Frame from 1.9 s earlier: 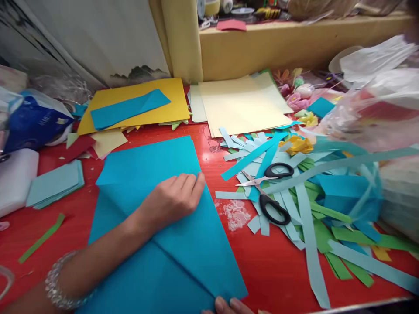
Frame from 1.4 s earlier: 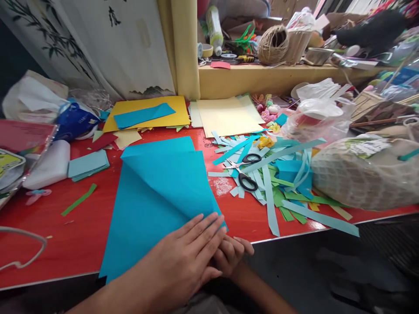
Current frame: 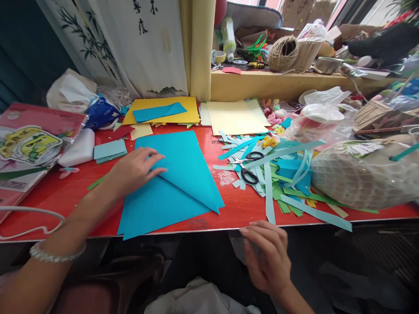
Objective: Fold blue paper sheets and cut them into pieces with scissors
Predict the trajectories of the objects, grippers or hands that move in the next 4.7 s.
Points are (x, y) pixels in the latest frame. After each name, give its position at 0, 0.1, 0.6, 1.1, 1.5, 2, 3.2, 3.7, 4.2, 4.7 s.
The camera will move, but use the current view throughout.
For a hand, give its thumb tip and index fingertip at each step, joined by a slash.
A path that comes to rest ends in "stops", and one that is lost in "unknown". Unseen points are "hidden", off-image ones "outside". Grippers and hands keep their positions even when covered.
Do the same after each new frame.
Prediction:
folded blue paper sheet: (183, 168) (184, 169) (179, 186) (156, 192) (166, 179) (166, 163) (168, 166) (167, 169) (167, 169) (165, 167)
black-handled scissors: (244, 165) (244, 165) (244, 165) (244, 165) (245, 165) (244, 165) (228, 122) (169, 128) (172, 131) (172, 134)
left hand: (164, 171)/(162, 156) (169, 183)/(170, 169) (153, 185)/(163, 181) (149, 174)/(147, 162) (145, 167)/(149, 161) (142, 161)/(143, 151) (163, 137)/(162, 132) (167, 142)/(170, 136) (167, 142)/(169, 133) (152, 168)/(159, 161)
right hand: (252, 239)/(241, 232) (265, 229)/(254, 222) (259, 207)/(247, 202) (247, 174)/(243, 165) (246, 173)/(243, 165) (248, 167)/(242, 160) (214, 126)/(217, 120) (170, 134)/(167, 127) (173, 138)/(168, 130) (174, 139)/(168, 132)

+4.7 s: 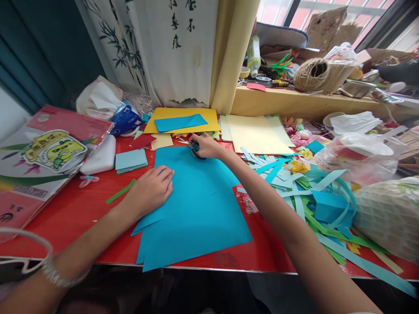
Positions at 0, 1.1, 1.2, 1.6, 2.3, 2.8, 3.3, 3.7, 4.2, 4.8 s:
folded blue paper sheet: (185, 183) (185, 183) (184, 181) (178, 171) (181, 152) (191, 132) (195, 133) (199, 135) (200, 133) (193, 191)
black-handled scissors: (193, 147) (223, 158) (230, 162) (248, 168) (237, 185) (233, 193) (236, 190) (235, 191) (235, 191) (281, 156)
left hand: (174, 184)/(179, 175) (186, 175)/(176, 165) unknown
right hand: (195, 152)/(190, 145) (212, 160)/(209, 157) (221, 167)/(216, 164) (237, 171)/(232, 172) (228, 192)/(220, 188) (225, 202)/(217, 196) (226, 197)/(218, 192) (225, 199)/(217, 193) (225, 198)/(218, 194) (271, 155)/(259, 151)

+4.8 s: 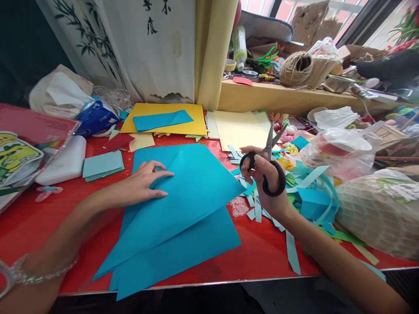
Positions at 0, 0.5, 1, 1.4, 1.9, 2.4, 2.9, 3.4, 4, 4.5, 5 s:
folded blue paper sheet: (177, 196) (176, 196) (176, 197) (180, 207) (172, 204) (171, 206) (172, 207) (162, 181) (155, 176) stops
black-handled scissors: (266, 157) (210, 201) (205, 211) (204, 212) (204, 215) (203, 215) (211, 205) (228, 197) (220, 201) (217, 201) (215, 202)
left hand: (169, 191)/(174, 173) (176, 170)/(180, 163) (176, 168)/(181, 159) (160, 205)/(171, 189) (178, 158)/(173, 160) (178, 170)/(174, 158) (173, 197)/(177, 174) (153, 188)/(150, 149) (143, 185)/(139, 141) (144, 188)/(140, 142) (143, 189)/(138, 141)
right hand: (255, 156)/(243, 151) (202, 222)/(201, 198) (203, 230)/(201, 203) (201, 234)/(202, 206) (203, 237)/(203, 208) (203, 235)/(202, 207) (205, 226)/(203, 202) (226, 211)/(211, 209) (214, 216)/(208, 214) (210, 217)/(204, 214) (209, 218)/(210, 221)

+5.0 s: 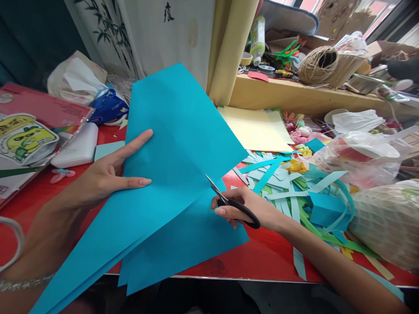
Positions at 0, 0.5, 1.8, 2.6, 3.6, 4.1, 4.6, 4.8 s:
folded blue paper sheet: (164, 164) (164, 163) (165, 173) (172, 177) (175, 187) stops
left hand: (151, 178)/(149, 130) (149, 178)/(147, 130) (154, 180)/(155, 136) (159, 183)/(159, 140) (163, 187)/(167, 147) stops
right hand: (216, 213)/(215, 217) (214, 214)/(223, 220) (213, 215)/(216, 220) (209, 211)/(224, 223) (206, 212)/(225, 225) stops

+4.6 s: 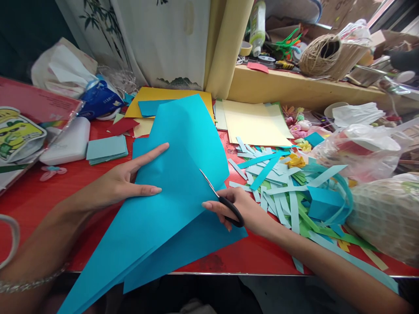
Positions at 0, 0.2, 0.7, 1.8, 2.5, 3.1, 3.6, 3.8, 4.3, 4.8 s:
folded blue paper sheet: (172, 186) (172, 186) (178, 195) (180, 198) (183, 204) (183, 205) (185, 212) stops
left hand: (160, 185)/(164, 143) (161, 186)/(164, 144) (168, 193)/(173, 151) (168, 196)/(174, 155) (174, 201)/(178, 160) (174, 203)/(179, 161) (177, 210)/(186, 167) stops
right hand: (203, 206)/(221, 218) (202, 207)/(221, 219) (201, 206)/(219, 215) (201, 206)/(216, 214) (201, 205)/(227, 210) (202, 204)/(228, 209) (201, 205)/(226, 210) (202, 208)/(226, 210) (201, 208)/(224, 211) (202, 204)/(228, 210)

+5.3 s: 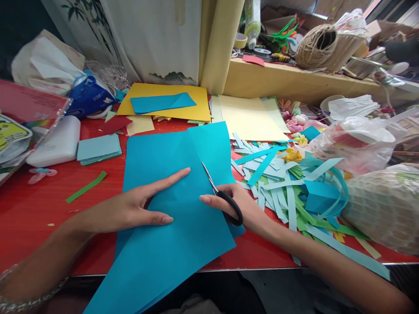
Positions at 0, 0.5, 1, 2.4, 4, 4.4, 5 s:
folded blue paper sheet: (183, 214) (186, 219) (186, 219) (187, 228) (190, 235) (190, 239) hidden
left hand: (176, 210)/(183, 169) (177, 218)/(187, 174) (177, 217)/(186, 173) (173, 228)/(190, 184) (174, 234)/(188, 192) (173, 235)/(192, 195) unknown
right hand: (200, 201)/(226, 206) (200, 200)/(226, 206) (201, 198)/(228, 205) (201, 196)/(226, 204) stops

